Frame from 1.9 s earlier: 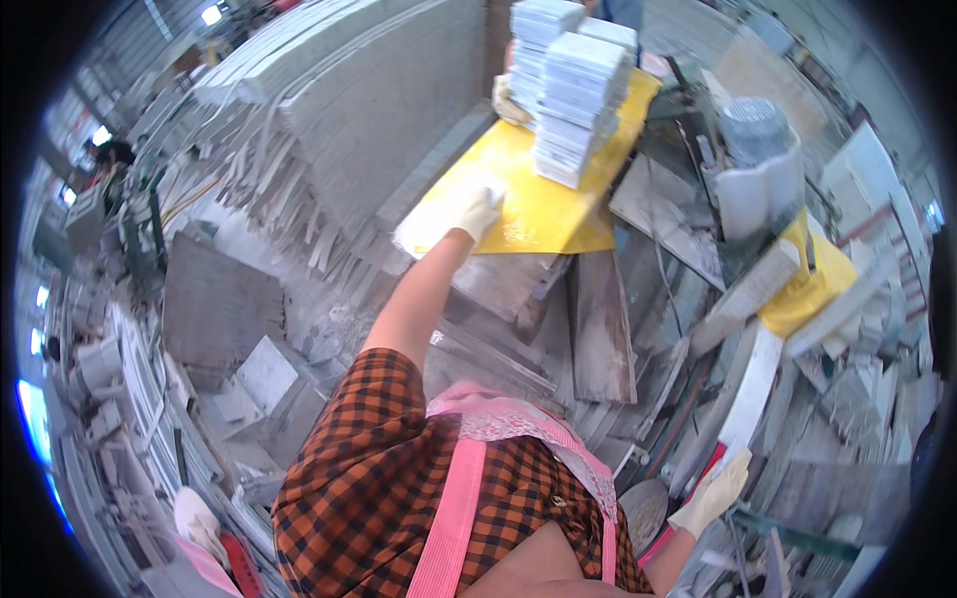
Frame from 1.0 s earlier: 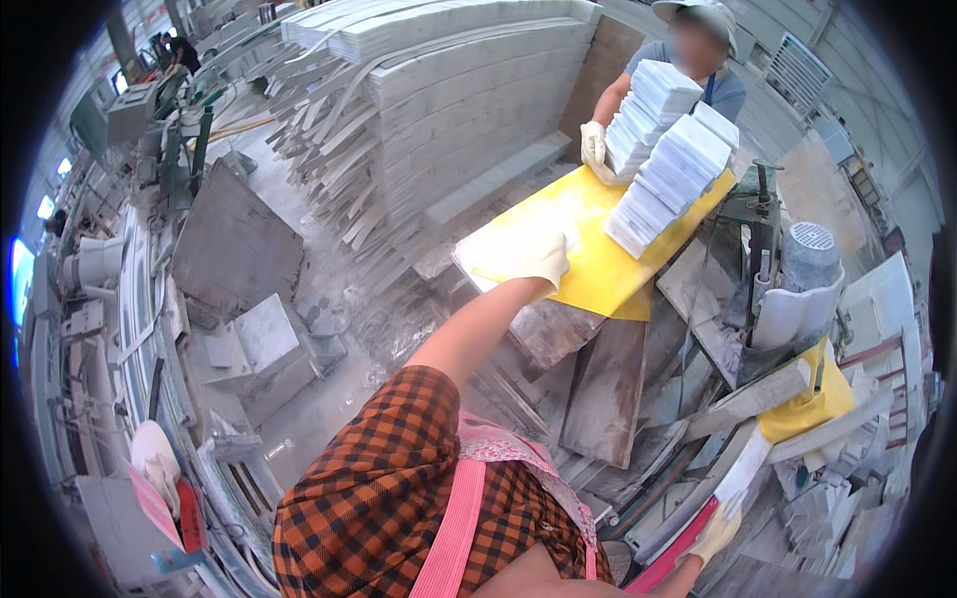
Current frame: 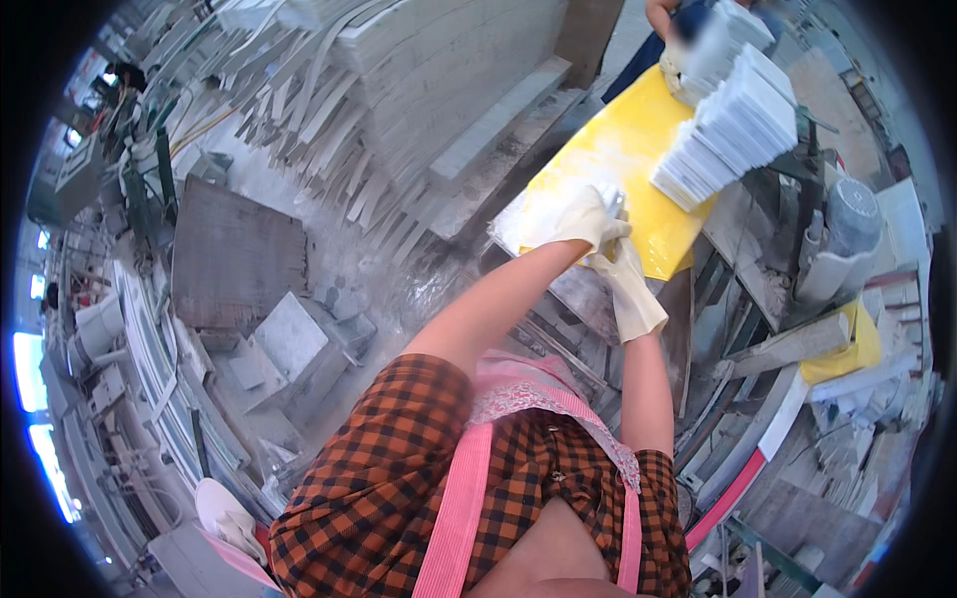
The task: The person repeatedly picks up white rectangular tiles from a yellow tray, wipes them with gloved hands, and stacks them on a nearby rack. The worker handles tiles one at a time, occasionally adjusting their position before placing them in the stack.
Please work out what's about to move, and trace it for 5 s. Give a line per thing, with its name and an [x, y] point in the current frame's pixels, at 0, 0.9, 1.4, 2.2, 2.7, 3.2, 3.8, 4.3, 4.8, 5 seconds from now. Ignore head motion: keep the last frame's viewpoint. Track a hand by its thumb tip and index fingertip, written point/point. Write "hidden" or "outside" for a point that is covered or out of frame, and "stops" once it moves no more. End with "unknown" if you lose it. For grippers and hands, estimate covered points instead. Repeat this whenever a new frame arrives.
small stack of white marble tiles: [601, 205] [566, 204] [589, 206] [604, 210] [558, 198] [574, 197] [607, 205] [607, 212] stops
white marble tile: hidden [762, 428] [769, 412] [741, 472] [750, 468] [768, 436] [802, 404] [638, 231] [625, 218] hidden
left hand: [626, 227]/[595, 210] [585, 194]/[567, 170] [615, 216]/[578, 182] [620, 209]/[602, 191] [581, 189]/[569, 172] [592, 205]/[569, 182] [618, 213]/[600, 202] [633, 212]/[608, 204] [629, 244]/[599, 201] [632, 244]/[603, 210]
right hand: [584, 251]/[613, 219] [769, 420]/[783, 425] [779, 383]/[792, 384] [727, 483]/[755, 458] [744, 473]/[762, 461] [766, 439]/[778, 425] [800, 401]/[799, 395] [617, 232]/[630, 228] [640, 210]/[639, 190] [614, 189]/[604, 191]

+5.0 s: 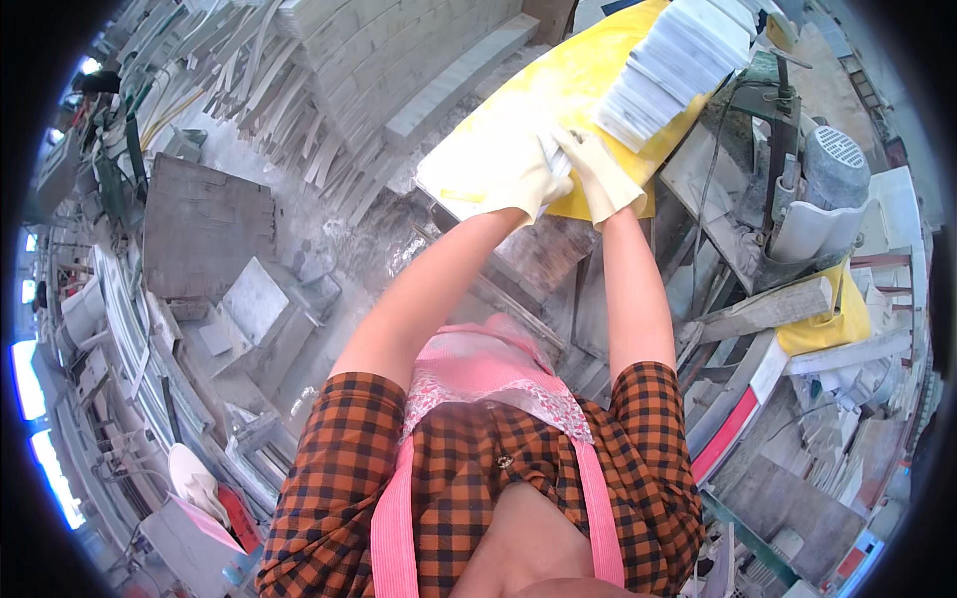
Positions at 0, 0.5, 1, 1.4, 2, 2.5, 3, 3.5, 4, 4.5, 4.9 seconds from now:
small stack of white marble tiles: [549, 161] [545, 163] [520, 182] [525, 182] [541, 181] [544, 181] [411, 108] [383, 170] [399, 148] [397, 151] [391, 142]
left hand: [571, 187]/[541, 153] [552, 190]/[535, 155] [514, 213]/[482, 128] [536, 217]/[467, 160] [530, 192]/[519, 174] [530, 200]/[527, 179] [395, 128]/[391, 111] [375, 173]/[381, 168] [390, 156]/[396, 155] [387, 160]/[395, 152] [392, 168]/[390, 167]
right hand: [551, 131]/[545, 134] [557, 130]/[553, 146] [557, 170]/[554, 157] [574, 157]/[556, 148] [559, 162]/[547, 152] [564, 169]/[558, 155] [538, 117]/[551, 104] [501, 109]/[509, 107] [503, 112]/[517, 117] stops

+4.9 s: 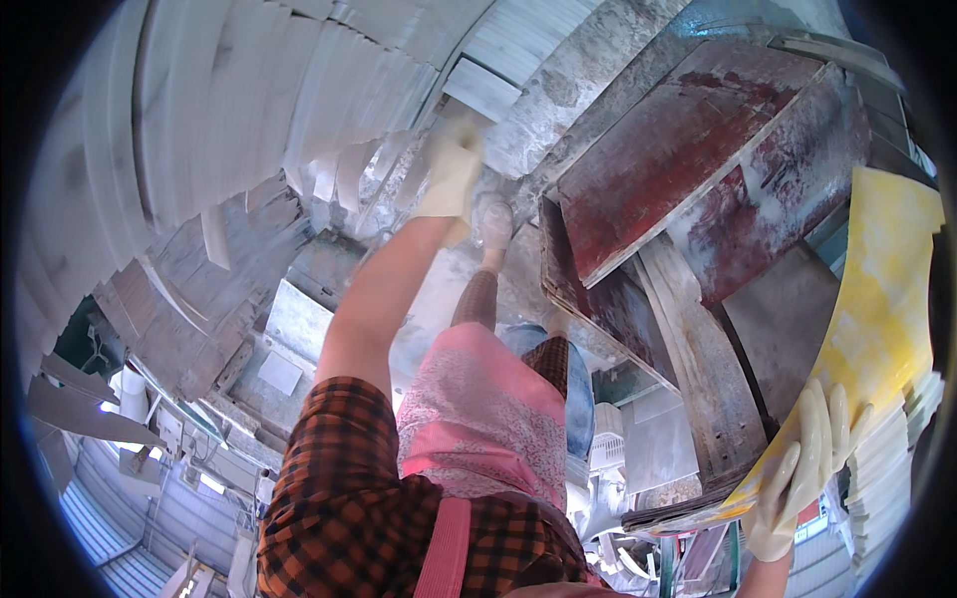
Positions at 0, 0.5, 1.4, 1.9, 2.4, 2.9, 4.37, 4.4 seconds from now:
left hand: [486, 135]/[476, 120] [506, 132]/[500, 126] [497, 165]/[485, 140] [454, 240]/[454, 230] [431, 210]/[440, 208] [431, 203]/[443, 207] [439, 153]/[438, 127] [440, 156]/[440, 126]
right hand: [800, 441]/[810, 395] [798, 446]/[813, 401] [801, 432]/[816, 383] [835, 390]/[858, 310] [526, 121]/[529, 99] [477, 118]/[516, 79] [479, 99]/[494, 50] [478, 101]/[493, 51]

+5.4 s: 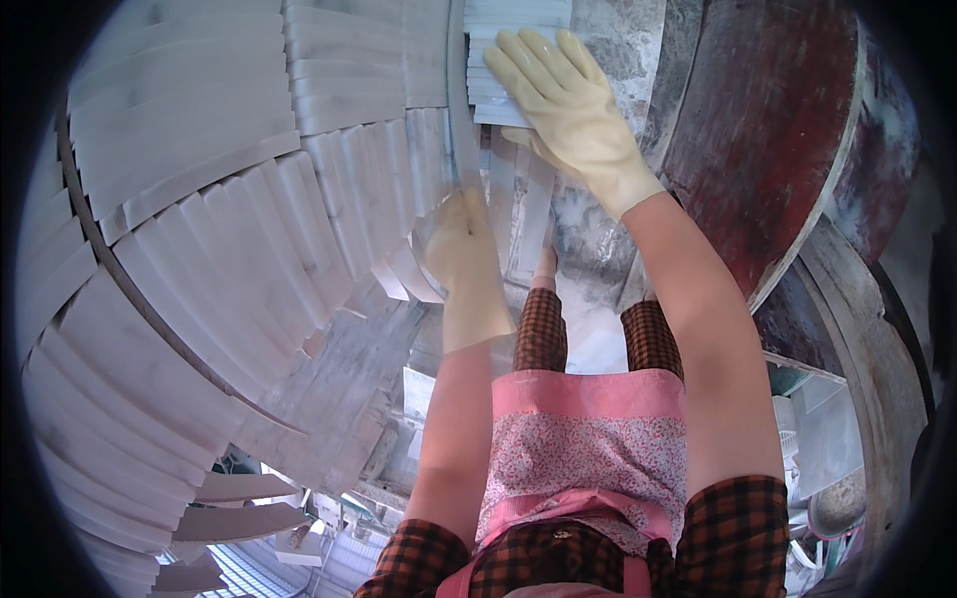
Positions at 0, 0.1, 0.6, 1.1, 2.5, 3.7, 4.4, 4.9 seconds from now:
long thin marble strip: [464, 142] [462, 144] [466, 146] [467, 174] stops
white marble tile with gray spots: hidden hidden hidden hidden hidden [562, 122] [534, 153] [536, 152]
left hand: [468, 192]/[464, 199] [465, 191]/[462, 200] [469, 188]/[467, 204] [498, 288]/[500, 267] [516, 230]/[528, 226] [515, 124]/[513, 109] [504, 199]/[547, 197] [532, 174]/[552, 186]
right hand: [522, 116]/[499, 55] [520, 121]/[498, 56] [516, 114]/[491, 49] [465, 99]/[465, 31] [547, 107]/[575, 48] [581, 147]/[594, 120] [556, 134]/[555, 140] [563, 128]/[594, 97]

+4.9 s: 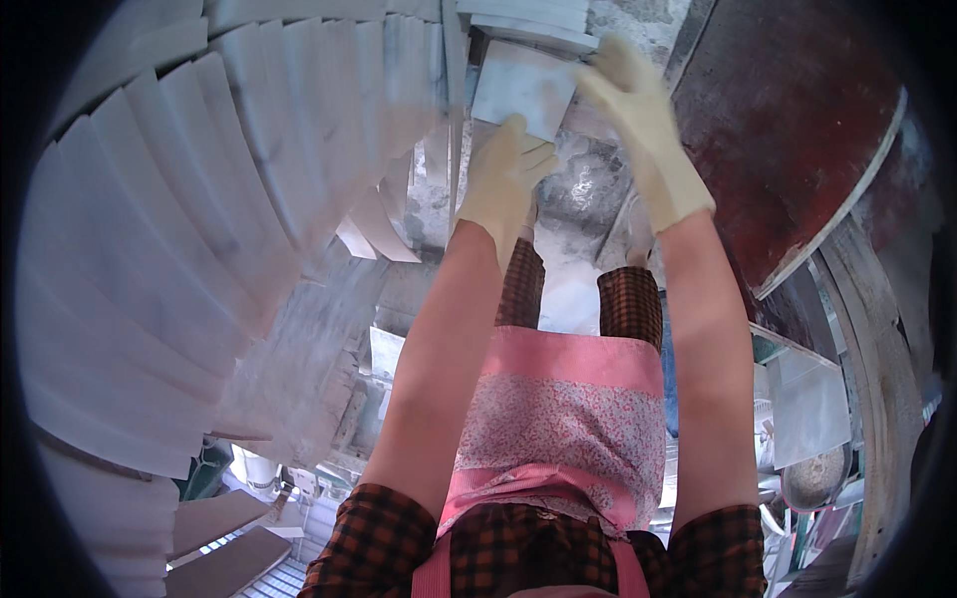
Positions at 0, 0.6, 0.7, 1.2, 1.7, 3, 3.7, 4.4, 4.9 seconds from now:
white marble tile with gray spots: [523, 90] [522, 88] [522, 88] [517, 88] [511, 80] [501, 83] [505, 84] [496, 84] [496, 84]
left hand: [518, 114]/[539, 129] [497, 146]/[508, 136] [469, 147]/[477, 133] [535, 178]/[560, 148] [490, 145]/[484, 122] [475, 109]/[460, 113] [485, 106]/[484, 121] [464, 125]/[463, 113] [491, 326]/[493, 308]
right hand: [564, 63]/[600, 35] [571, 55]/[593, 19] [603, 79]/[626, 47] [538, 89]/[561, 57] [567, 89]/[590, 62] [525, 102]/[541, 114] [549, 80]/[583, 57] [597, 61]/[633, 27] [747, 416]/[734, 391]

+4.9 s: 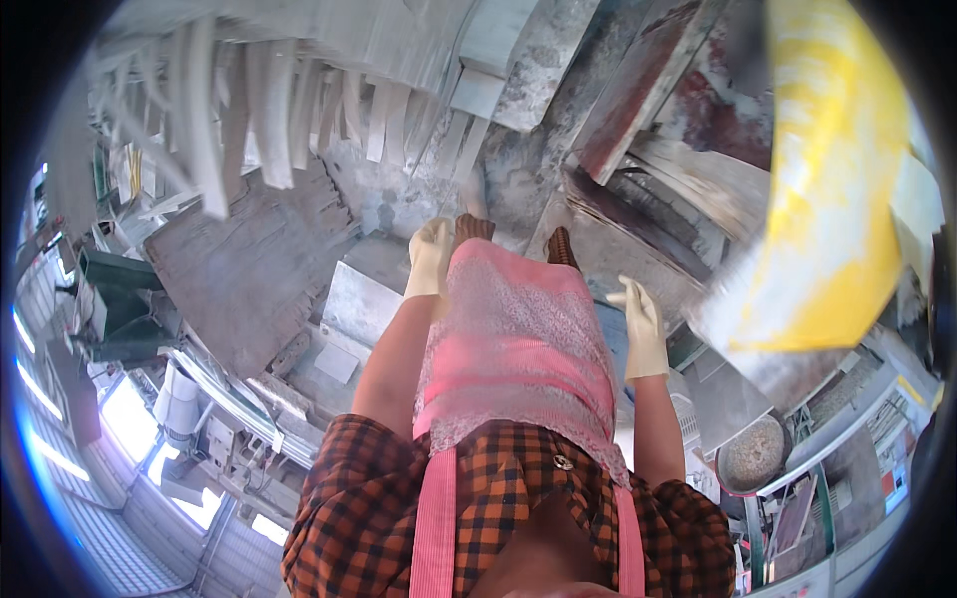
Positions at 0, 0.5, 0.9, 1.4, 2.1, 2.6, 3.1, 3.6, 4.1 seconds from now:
white marble tile: hidden [765, 482] [765, 482] [764, 476] [781, 461] [819, 412] [787, 245] [754, 184] [755, 200]
white marble tile: hidden hidden hidden hidden hidden hidden [807, 472] [802, 447] [824, 436]
left hand: [446, 225]/[448, 224] [614, 335]/[586, 342] [759, 380]/[737, 376] [816, 399]/[801, 387] [809, 408]/[800, 398] [823, 413]/[827, 364] [784, 242]/[760, 212] [782, 175]/[749, 131] [780, 175]/[762, 151]
right hand: [632, 286]/[621, 284] [662, 418]/[658, 413] [716, 470]/[721, 473] [747, 462]/[771, 470] [773, 448]/[796, 456] [789, 394]/[841, 377] [812, 445]/[825, 437] [792, 440]/[811, 444] [816, 428]/[835, 424]

